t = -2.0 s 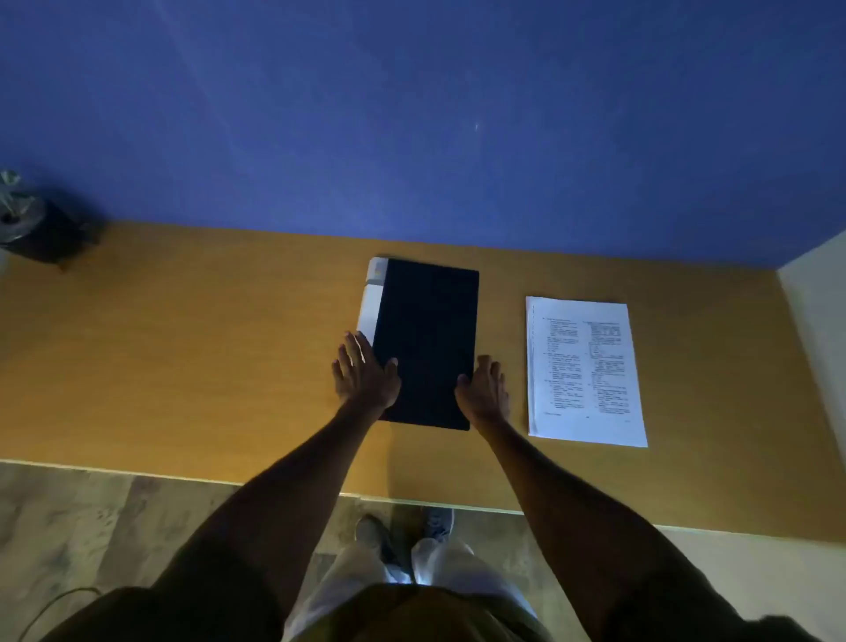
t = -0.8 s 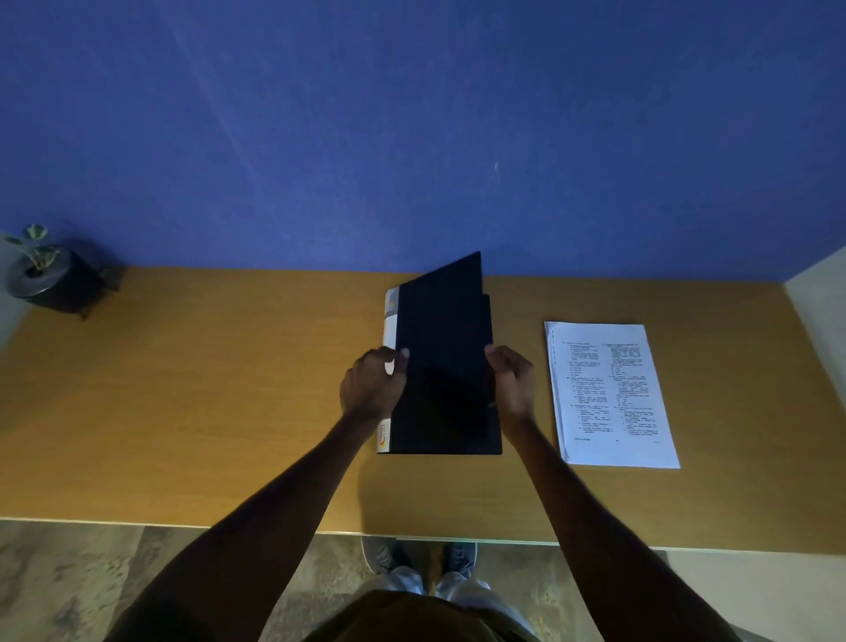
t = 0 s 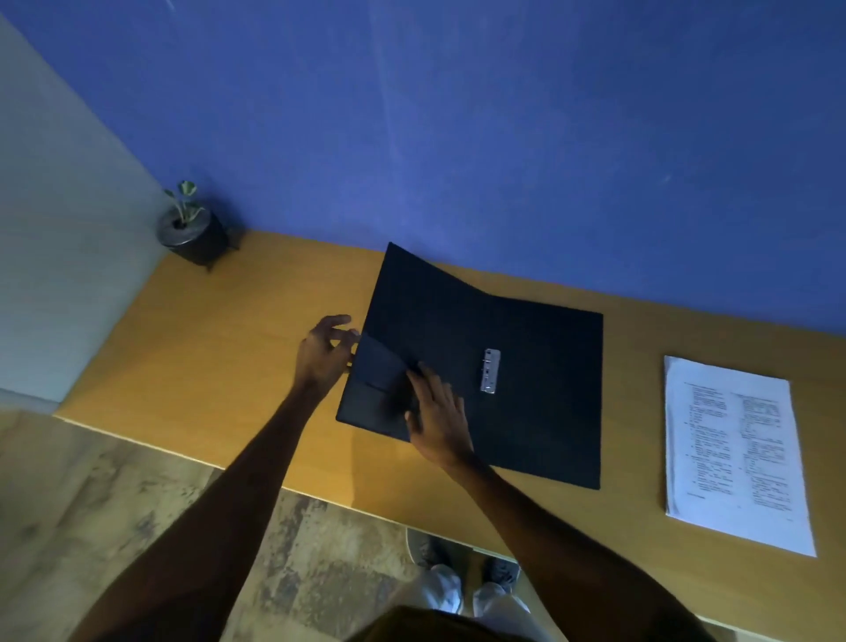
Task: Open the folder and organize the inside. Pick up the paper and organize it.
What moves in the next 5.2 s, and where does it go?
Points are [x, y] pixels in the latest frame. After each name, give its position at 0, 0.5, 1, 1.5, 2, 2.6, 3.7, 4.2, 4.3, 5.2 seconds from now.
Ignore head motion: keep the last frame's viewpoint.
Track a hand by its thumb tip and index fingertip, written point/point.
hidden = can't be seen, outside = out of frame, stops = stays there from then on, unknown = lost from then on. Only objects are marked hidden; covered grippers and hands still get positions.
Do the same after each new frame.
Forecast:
left hand: [352, 332]/[353, 326] [359, 357]/[360, 357] [383, 371]/[368, 356] [480, 381]/[470, 342] [485, 389]/[467, 347] [487, 376]/[471, 338] [492, 337]/[498, 333] [484, 354]/[495, 327] [493, 350]/[496, 321] [684, 449]/[667, 434]
right hand: [408, 414]/[413, 369] [396, 425]/[402, 381] [417, 408]/[426, 368] [534, 395]/[546, 364] [534, 394]/[547, 363] [529, 398]/[546, 365] [532, 398]/[546, 365] [531, 397]/[546, 365] [536, 393]/[552, 362] [775, 486]/[791, 467]

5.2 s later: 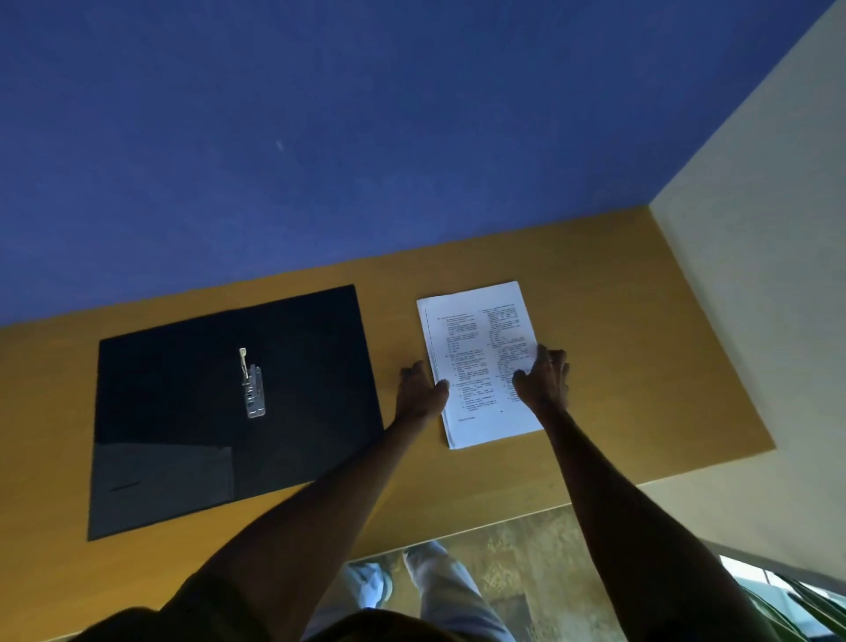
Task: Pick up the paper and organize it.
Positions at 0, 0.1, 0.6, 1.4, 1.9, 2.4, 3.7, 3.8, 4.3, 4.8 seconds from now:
stack of printed papers: [481, 363] [479, 363] [468, 381] [470, 301] [465, 327] [454, 316] [474, 344] [471, 340] [416, 336] [336, 343]
left hand: [442, 386]/[433, 375] [445, 390]/[443, 372] [428, 396]/[421, 374] [420, 316]/[414, 294] [420, 344]/[426, 328] [396, 350]/[324, 305] [415, 350]/[415, 338] [408, 344]/[407, 333] [353, 312]/[355, 308] [277, 366]/[272, 354]
right hand: [522, 380]/[533, 357] [520, 380]/[532, 360] [500, 379]/[514, 375] [513, 324]/[511, 305] [499, 358]/[500, 341] [513, 322]/[504, 315] [528, 377]/[528, 355] [538, 360]/[536, 344] [432, 298]/[433, 307] [377, 331]/[371, 329]

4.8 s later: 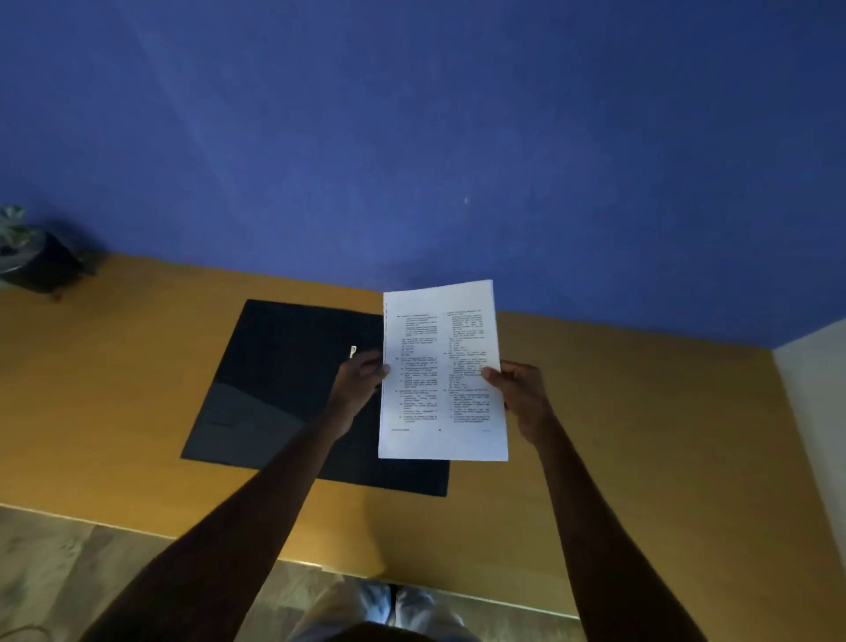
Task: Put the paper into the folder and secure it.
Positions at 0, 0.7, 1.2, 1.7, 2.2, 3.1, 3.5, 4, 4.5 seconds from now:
stack of printed papers: [442, 371] [403, 392] [403, 394] [396, 400] stops
left hand: [387, 372]/[384, 361] [347, 419]/[350, 410] [346, 420]/[347, 410] [341, 424]/[344, 419] [339, 418]/[340, 407] [341, 426]/[343, 414] [336, 428]/[343, 416] [314, 432]/[316, 432] [375, 458]/[373, 479]
right hand: [485, 374]/[479, 371] [439, 392]/[438, 389] [435, 397]/[433, 393] [430, 401]/[428, 399] [430, 399]/[428, 399] [457, 414]/[445, 404] [452, 415]/[444, 402] [448, 376]/[438, 368] [424, 356]/[415, 332]

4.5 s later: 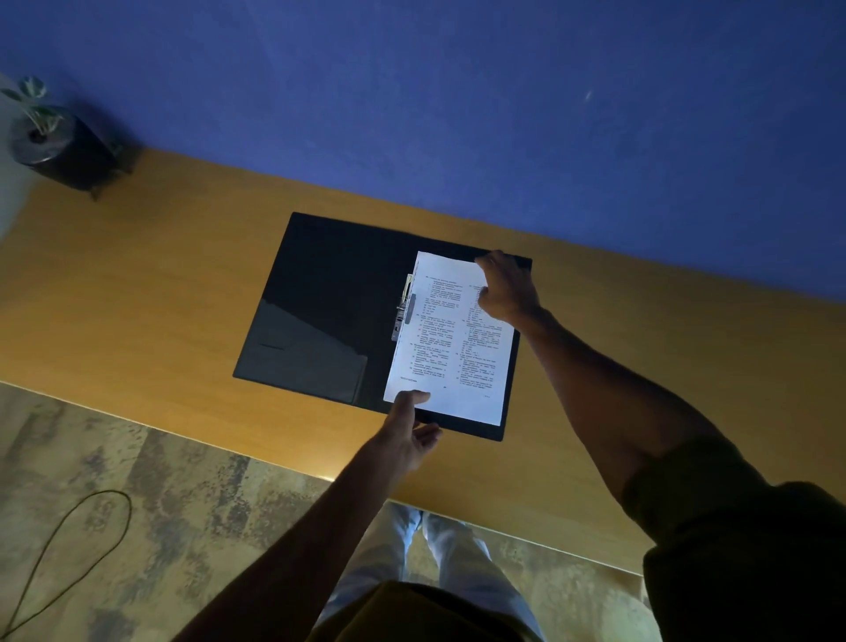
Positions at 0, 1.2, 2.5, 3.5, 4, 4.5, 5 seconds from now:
left hand: [433, 399]/[428, 418] [423, 394]/[424, 402] [378, 340]/[380, 332] [403, 291]/[413, 264] [399, 318]/[404, 301] [397, 329]/[382, 295] [398, 334]/[375, 294]
right hand: [491, 293]/[482, 265] [483, 286]/[475, 264] [443, 364]/[449, 325] [433, 362]/[442, 317] stops

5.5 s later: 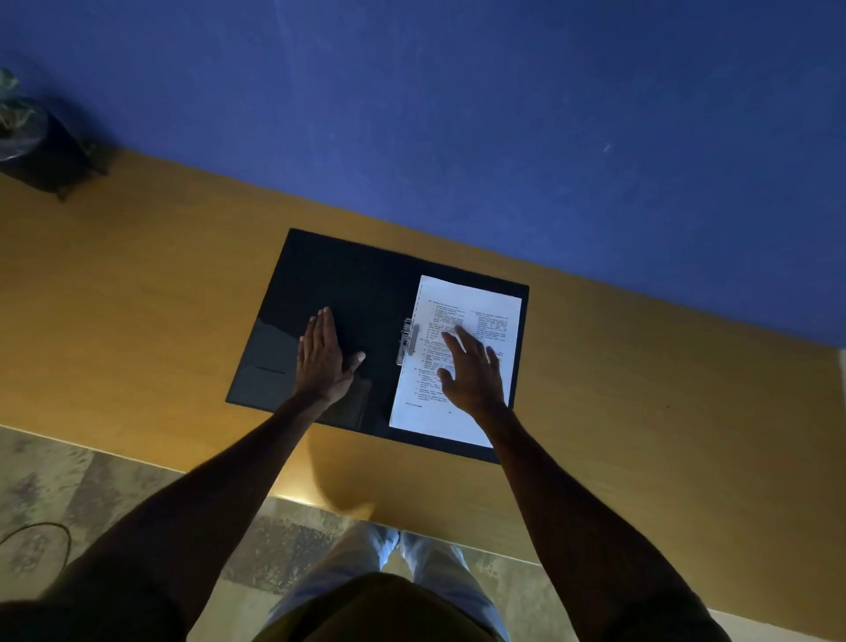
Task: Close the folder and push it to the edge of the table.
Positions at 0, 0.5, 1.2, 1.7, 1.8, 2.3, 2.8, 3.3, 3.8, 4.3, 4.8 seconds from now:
black folder with white spine: [389, 342] [389, 342] [389, 342] [390, 346] [389, 347] [436, 365] [465, 369] [472, 370] [470, 368] [468, 369] [475, 382]
left hand: [365, 353]/[324, 313] [276, 356]/[247, 334] [259, 339]/[239, 339] [243, 327]/[251, 321] [241, 316]/[253, 319] [348, 307]/[367, 318] [464, 384]/[456, 334] [442, 410]/[443, 355] [428, 400]/[434, 352] [429, 361]/[406, 334] [446, 381]/[418, 355]
right hand: [441, 371]/[448, 335] [351, 368]/[347, 331] [334, 373]/[332, 336] [342, 381]/[334, 344] [342, 384]/[334, 346] [382, 324]/[379, 324] [517, 364]/[509, 366] [537, 411]/[534, 394] [481, 419]/[490, 379] [478, 412]/[499, 366] [489, 403]/[508, 373]

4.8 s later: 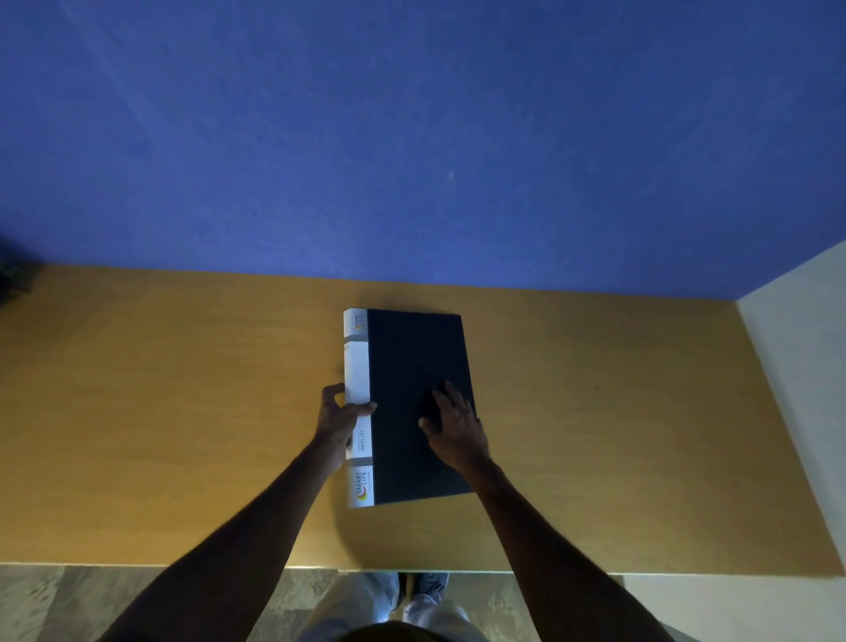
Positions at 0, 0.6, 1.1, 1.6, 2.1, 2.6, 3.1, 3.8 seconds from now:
black folder with white spine: [408, 404] [419, 398] [317, 389] [209, 369] [164, 357] [161, 355] [159, 350] [156, 348]
left hand: [378, 408]/[350, 390] [369, 400]/[354, 385] [246, 388]/[250, 376] [138, 361]/[146, 350] [103, 354]/[103, 344] [104, 349]/[103, 340] [102, 346]/[100, 334] [129, 355]/[116, 318]
right hand: [423, 420]/[439, 387] [482, 389]/[479, 383] [393, 367]/[384, 372] [278, 354]/[281, 353] [223, 346]/[229, 345] [218, 348]/[226, 344] [218, 345]/[222, 341] [192, 364]/[200, 328]

